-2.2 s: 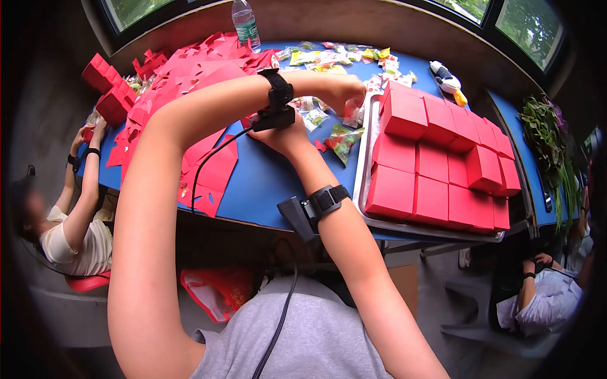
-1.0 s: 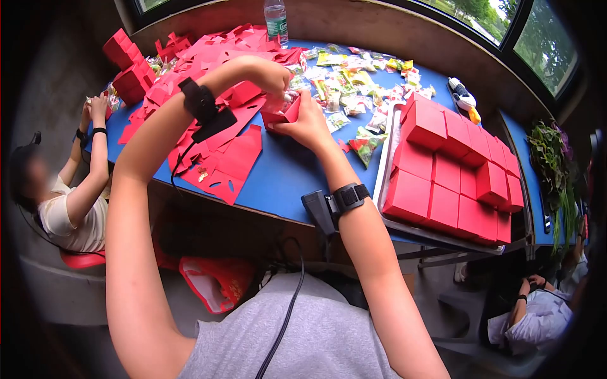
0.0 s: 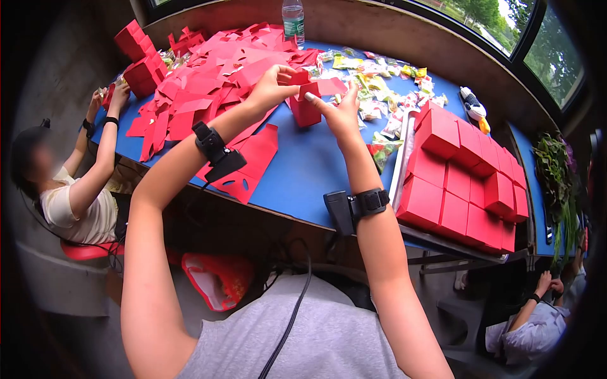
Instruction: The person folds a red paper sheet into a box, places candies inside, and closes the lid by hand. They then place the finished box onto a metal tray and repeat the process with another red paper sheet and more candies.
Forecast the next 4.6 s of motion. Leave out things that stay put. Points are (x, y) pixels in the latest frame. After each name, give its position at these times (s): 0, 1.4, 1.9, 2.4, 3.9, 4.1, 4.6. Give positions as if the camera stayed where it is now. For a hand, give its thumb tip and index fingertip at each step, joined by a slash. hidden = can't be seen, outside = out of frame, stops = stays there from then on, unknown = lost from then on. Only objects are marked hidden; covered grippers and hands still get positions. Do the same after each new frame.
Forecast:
red paper box: (306, 104) (305, 109) (301, 112) (421, 179) (482, 183) stops
left hand: (301, 87)/(297, 74) (303, 100)/(313, 91) (293, 116)/(317, 92) (431, 157)/(419, 141) (464, 177)/(473, 146) (373, 89)/(376, 60) (231, 64)/(223, 55)
right hand: (307, 98)/(352, 83) (303, 123)/(324, 82) (303, 131)/(323, 90) (301, 124)/(314, 91) (296, 126)/(304, 96) (297, 121)/(302, 101) (302, 118)/(306, 108)

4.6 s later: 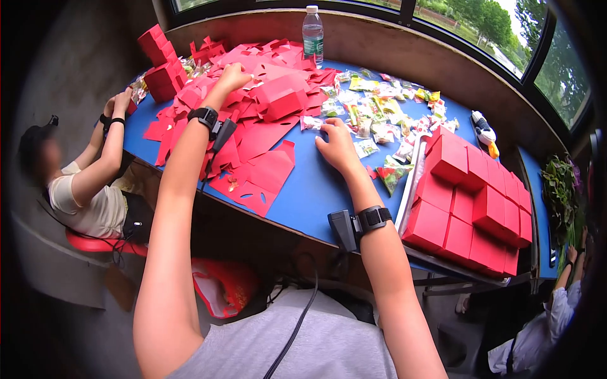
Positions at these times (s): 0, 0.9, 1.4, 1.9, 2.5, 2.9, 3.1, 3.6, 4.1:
red paper box: hidden (293, 53) (327, 63) (353, 97) (334, 113) (325, 112) (315, 118) (315, 125) (311, 129)
left hand: (251, 78)/(244, 70) (286, 45)/(284, 42) (300, 50)/(303, 44) (324, 99)/(330, 87) (324, 112)/(345, 92) (313, 94)/(301, 80) (299, 97)/(302, 100) (306, 101)/(306, 105) (309, 117)/(316, 107)
right hand: (318, 138)/(322, 128) (323, 136)/(329, 122) (337, 98)/(335, 95) (366, 101)/(344, 95) (374, 98)/(326, 103) (311, 123)/(349, 83) (301, 132)/(330, 87) (300, 134)/(326, 94) (313, 135)/(322, 102)

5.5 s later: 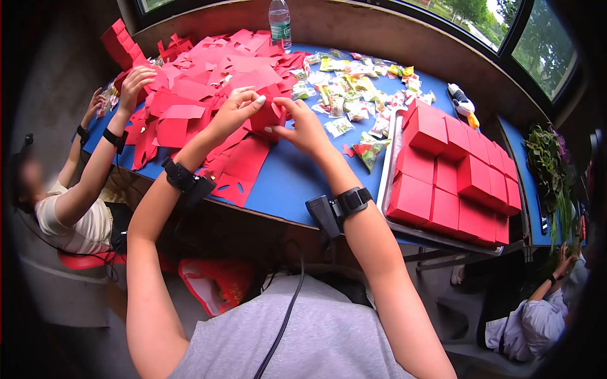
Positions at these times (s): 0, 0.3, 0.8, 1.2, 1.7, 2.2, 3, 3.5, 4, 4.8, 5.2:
red paper box: (267, 114) (275, 118) (277, 114) (277, 113) (280, 117) (288, 107) (282, 122) (286, 135) (290, 132) (282, 111) (278, 119)
pink clear-wrapped candy: hidden hidden hidden hidden hidden hidden hidden hidden hidden (356, 67) (348, 49)
left hand: (262, 103)/(260, 109) (274, 106)/(271, 112) (275, 110)/(274, 98) (272, 109)/(282, 90) (294, 131)/(282, 87) (274, 123)/(285, 112) (288, 146)/(286, 101) (290, 149)/(287, 116) (268, 116)/(275, 93) (353, 75)/(356, 68) (349, 62)/(359, 49)
right hand: (271, 129)/(276, 102) (264, 143)/(285, 93) (269, 135)/(287, 102) (269, 135)/(288, 102) (271, 135)/(286, 96) (308, 89)/(278, 100) (300, 84)/(303, 87) (277, 117)/(292, 109) (273, 148)/(278, 102) (267, 129)/(282, 99) (267, 144)/(279, 97)

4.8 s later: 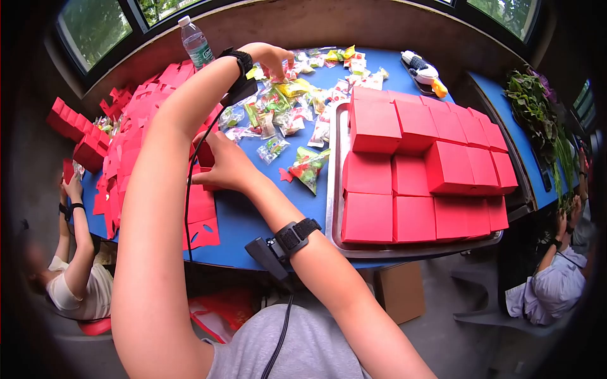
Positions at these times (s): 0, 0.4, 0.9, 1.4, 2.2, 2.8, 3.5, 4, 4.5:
red paper box: (204, 154) (202, 165) (201, 170) (200, 166) (198, 168) (196, 167) hidden hidden (198, 168)
pink clear-wrapped candy: (285, 68) (252, 59) (196, 154) (195, 167) (198, 168) (195, 170) hidden hidden (196, 168)
pink clear-wrapped candy: hidden hidden hidden hidden hidden hidden hidden (286, 60) (201, 63)
left hand: (282, 80)/(287, 69) (255, 76)/(267, 53) (198, 165)/(194, 151) (188, 162)/(189, 133) (195, 155)/(201, 130) (225, 128)/(231, 113) (302, 50)/(295, 55) (293, 60)/(289, 59) (203, 73)/(198, 70)
right hand: (193, 180)/(201, 142) (198, 195)/(198, 140) (192, 194)/(204, 143) (193, 194)/(204, 144) (197, 193)/(201, 145) (195, 194)/(201, 148) (194, 183)/(193, 153) (191, 185)/(194, 155) (197, 194)/(203, 152)

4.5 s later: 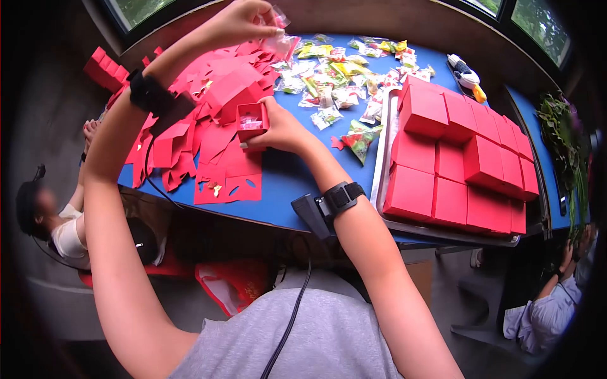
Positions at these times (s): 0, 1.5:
red paper box: (252, 122) (267, 122)
pink clear-wrapped candy: (276, 25) (265, 109)
left hand: (278, 33)/(271, 30) (264, 104)/(259, 100)
right hand: (247, 147)/(258, 109) (267, 142)/(275, 100)

